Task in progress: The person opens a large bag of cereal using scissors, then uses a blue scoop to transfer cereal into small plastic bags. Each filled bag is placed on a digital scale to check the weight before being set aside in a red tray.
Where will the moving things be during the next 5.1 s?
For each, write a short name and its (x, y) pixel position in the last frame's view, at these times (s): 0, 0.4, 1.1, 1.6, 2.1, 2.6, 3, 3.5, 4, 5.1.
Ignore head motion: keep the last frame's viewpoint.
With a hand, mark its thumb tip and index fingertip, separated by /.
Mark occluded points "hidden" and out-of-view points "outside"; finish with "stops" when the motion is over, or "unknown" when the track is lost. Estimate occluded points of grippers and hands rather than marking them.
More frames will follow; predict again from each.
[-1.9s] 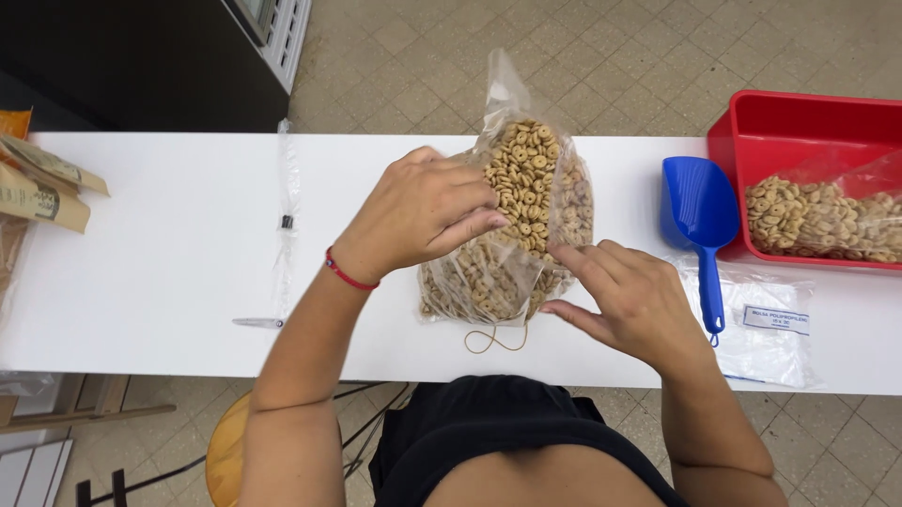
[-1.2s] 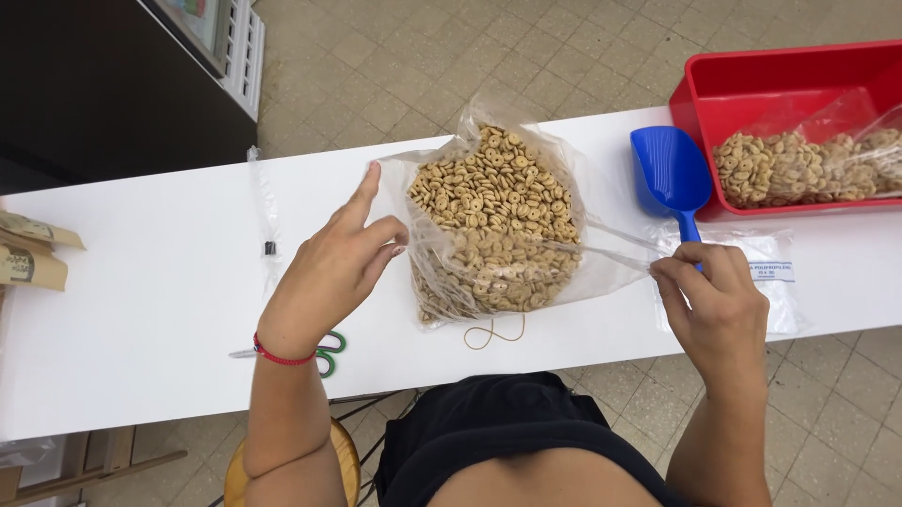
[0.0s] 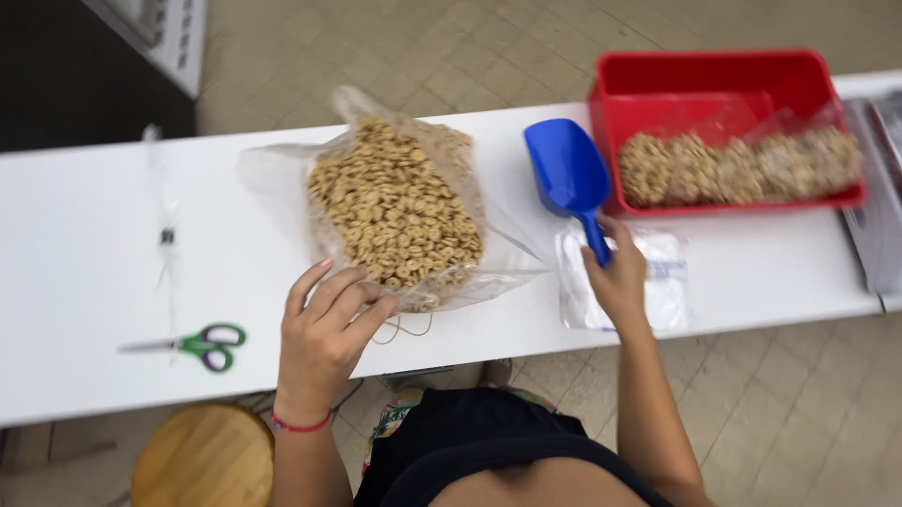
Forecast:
large clear bag of cereal: (397, 214) (353, 219) (345, 203) (415, 217) (417, 219) (413, 218) (390, 193) stops
blue plastic scoop: (569, 173) (496, 188) (494, 257) (463, 260) (448, 232) (499, 225) (531, 253) (587, 270) (793, 307) outside
left hand: (382, 291)/(391, 305) (367, 291)/(376, 307) (267, 283)/(275, 234) (298, 213)/(316, 182) (297, 247)/(295, 210) (351, 306)/(323, 259) (390, 363)/(365, 317) (511, 388)/(518, 359) (672, 388)/(683, 381) outside
right hand: (587, 249)/(599, 220) (593, 252)/(600, 229) (571, 295)/(557, 257) (512, 302)/(506, 271) (509, 283)/(504, 248) (590, 282)/(580, 234) (635, 305)/(620, 258) (683, 349)/(683, 304) (841, 425)/(870, 389) outside

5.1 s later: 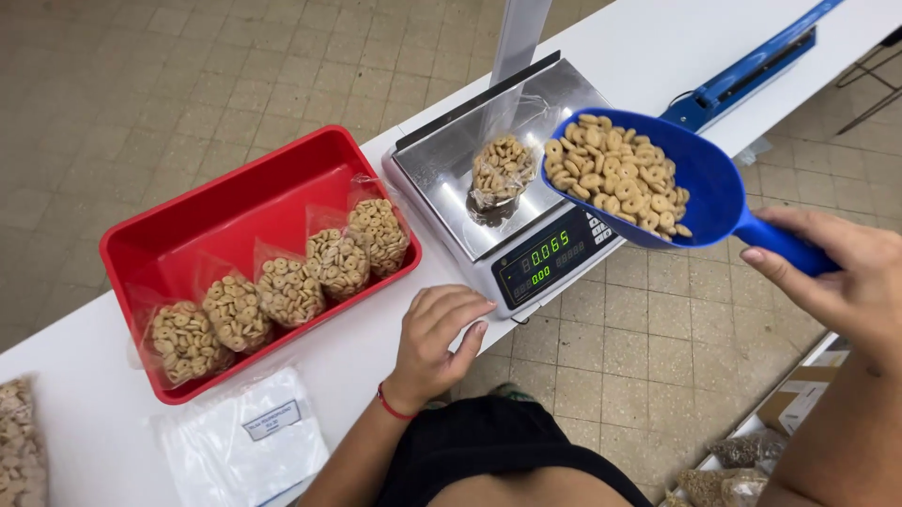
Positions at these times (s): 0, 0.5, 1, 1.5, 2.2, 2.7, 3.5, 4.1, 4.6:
blue plastic scoop: (651, 183) (615, 125) (606, 134) (606, 123) (621, 117) (633, 107) (649, 119) (657, 153) (649, 149)
left hand: (482, 321)/(491, 308) (514, 224)/(512, 202) (510, 182)/(514, 179) (523, 187)/(531, 185) (523, 179)/(528, 175) (522, 173)/(519, 165) (539, 189)/(534, 183) (486, 248)/(477, 249) (460, 178)/(457, 163)
right hand: (746, 260)/(758, 215) (739, 143)/(719, 96) (725, 137)/(702, 95) (716, 115)/(691, 80) (733, 113)/(710, 81) (745, 123)/(731, 88) (750, 157)/(742, 122) (739, 206)/(740, 172) (721, 205)/(729, 172)

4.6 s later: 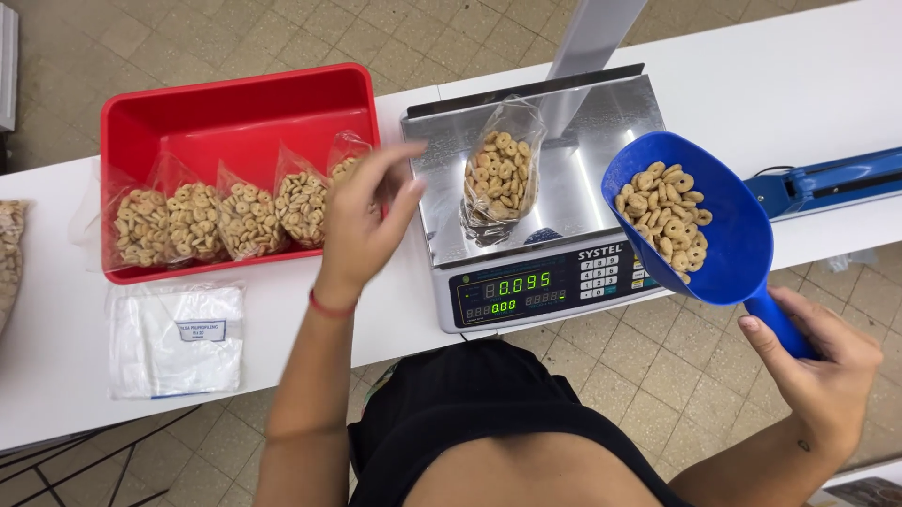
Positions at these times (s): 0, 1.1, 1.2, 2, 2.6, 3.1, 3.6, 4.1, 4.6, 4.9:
blue plastic scoop: (692, 221) (681, 185) (668, 183) (694, 170) (696, 178) (742, 212) (729, 219) (711, 208) (682, 180) (680, 164)
small filled cereal bag: (500, 173) (500, 173) (500, 173) (500, 173) (500, 173) (500, 173) (500, 173) (500, 173) (511, 181) (519, 172)
left hand: (425, 180)/(430, 160) (464, 122)/(472, 100) (418, 156)/(433, 140) (383, 251)/(413, 232) (379, 242)/(408, 224) (353, 258)/(380, 236) (439, 233)/(405, 185) (472, 222)/(429, 165) (538, 237)/(494, 161) (532, 212)/(495, 191)
right hand: (741, 322)/(771, 290) (795, 298)/(816, 230) (789, 286)/(809, 212) (811, 268)/(838, 202) (811, 276)/(833, 218) (784, 339)/(816, 301) (744, 324)/(780, 304) (733, 308)/(761, 285) (718, 274)/(743, 246) (718, 254)/(739, 230)

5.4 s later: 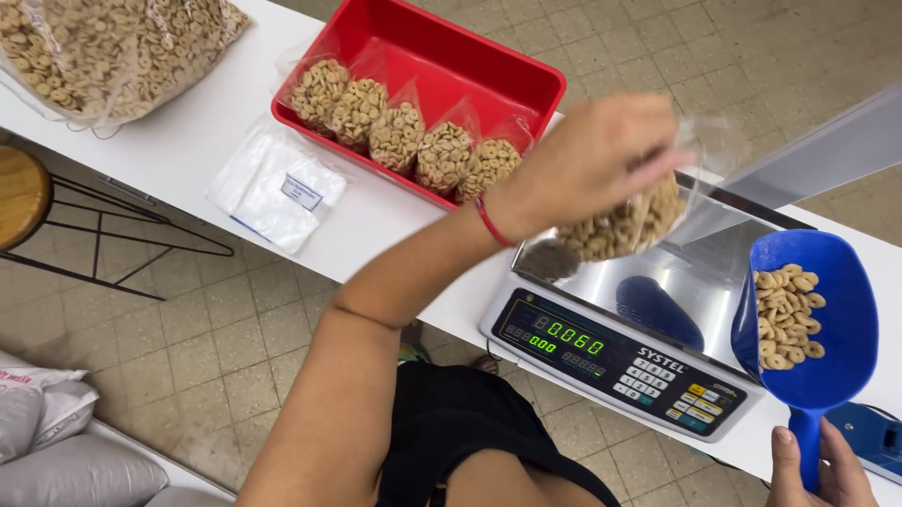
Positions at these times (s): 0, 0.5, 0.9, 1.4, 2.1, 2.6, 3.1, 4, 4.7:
blue plastic scoop: (803, 324) (713, 309) (586, 242) (555, 232) (390, 233) (384, 231) (376, 219) (317, 190) (317, 190)
small filled cereal bag: (627, 211) (565, 141) (536, 107) (533, 106) (522, 116) stops
right hand: (777, 426)/(816, 418) (693, 419)/(733, 408) (586, 357)/(620, 340) (535, 340)/(571, 332) (417, 310)/(438, 289) (405, 300)/(423, 282) (387, 277)/(419, 268) (327, 244)/(350, 221) (242, 222)/(239, 202)

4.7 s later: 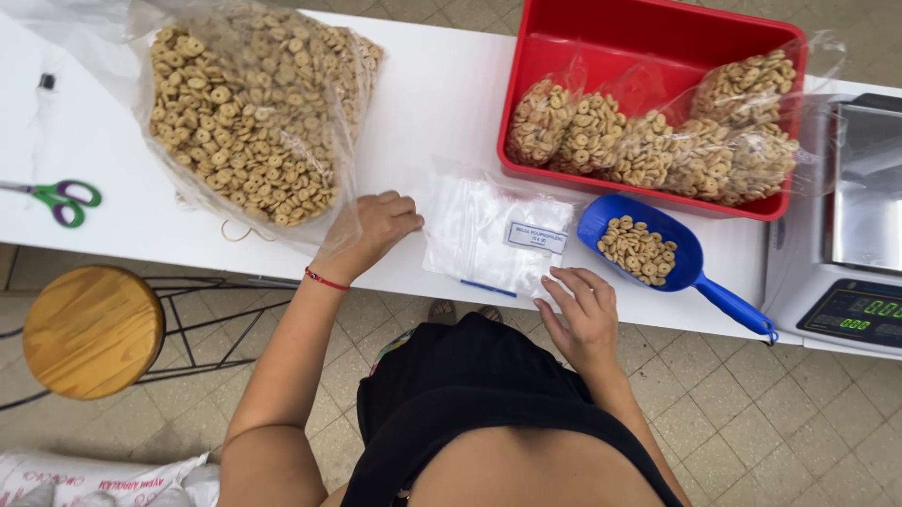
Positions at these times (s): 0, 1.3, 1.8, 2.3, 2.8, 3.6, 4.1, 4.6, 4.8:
small clear plastic bag: (486, 246) (502, 261) (511, 269) (503, 291) (509, 283) (511, 257) (490, 240) (466, 234) (462, 226)
left hand: (416, 230)/(410, 232) (458, 232)/(453, 227) (465, 251)/(460, 236) (517, 265)/(499, 270) (503, 267)/(473, 269) (493, 224)/(495, 219) (513, 274)/(527, 266) (511, 282)/(521, 278) (503, 269)/(511, 265)
right hand: (538, 299)/(541, 280) (564, 262)/(563, 271) (565, 260)/(570, 270) (495, 273)/(511, 281) (523, 258)/(537, 278) (534, 258)/(525, 249) (476, 249)/(447, 219) (431, 243)/(432, 199) (426, 249)/(414, 207)

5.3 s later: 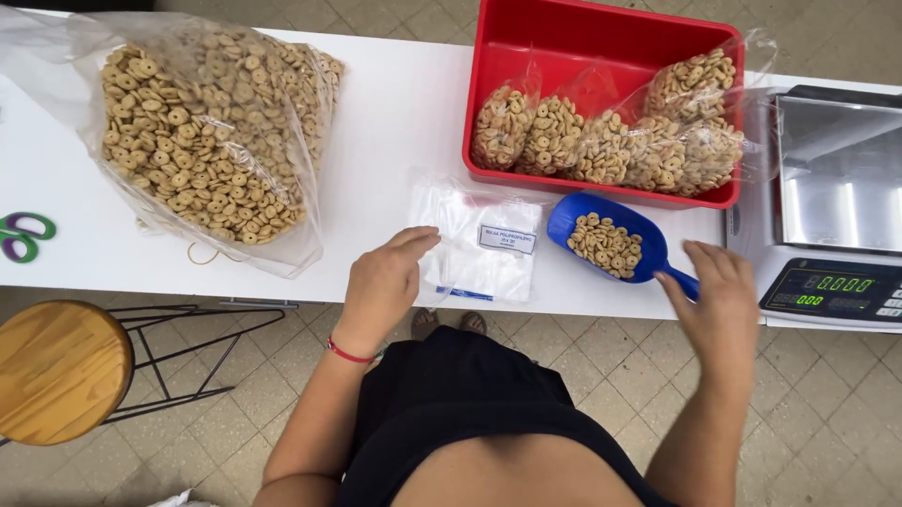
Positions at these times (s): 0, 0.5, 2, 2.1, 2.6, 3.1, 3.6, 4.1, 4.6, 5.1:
blue plastic scoop: (612, 241) (614, 253) (513, 244) (508, 240) (490, 234) (413, 195) (274, 169) (268, 207) (285, 213) (280, 206)
small clear plastic bag: (441, 261) (399, 226) (424, 249) (416, 246) (421, 267) (359, 314) (89, 322) outside (92, 78) (90, 93)
left hand: (405, 262)/(438, 241) (364, 226)/(388, 193) (464, 287)/(477, 216) (458, 286)/(467, 210) (429, 283)/(426, 203) (355, 337)/(348, 257) (85, 357)/(67, 268) outside (105, 80)/(86, 21) (101, 103)/(91, 39)
right hand: (652, 277)/(679, 241) (660, 306)/(672, 280) (586, 269)/(576, 239) (590, 251)/(575, 232) (607, 223)/(545, 201) (523, 227)/(482, 176) (352, 229)/(329, 182) (327, 253)/(290, 201) (314, 263)/(319, 213) (295, 252)/(302, 211)

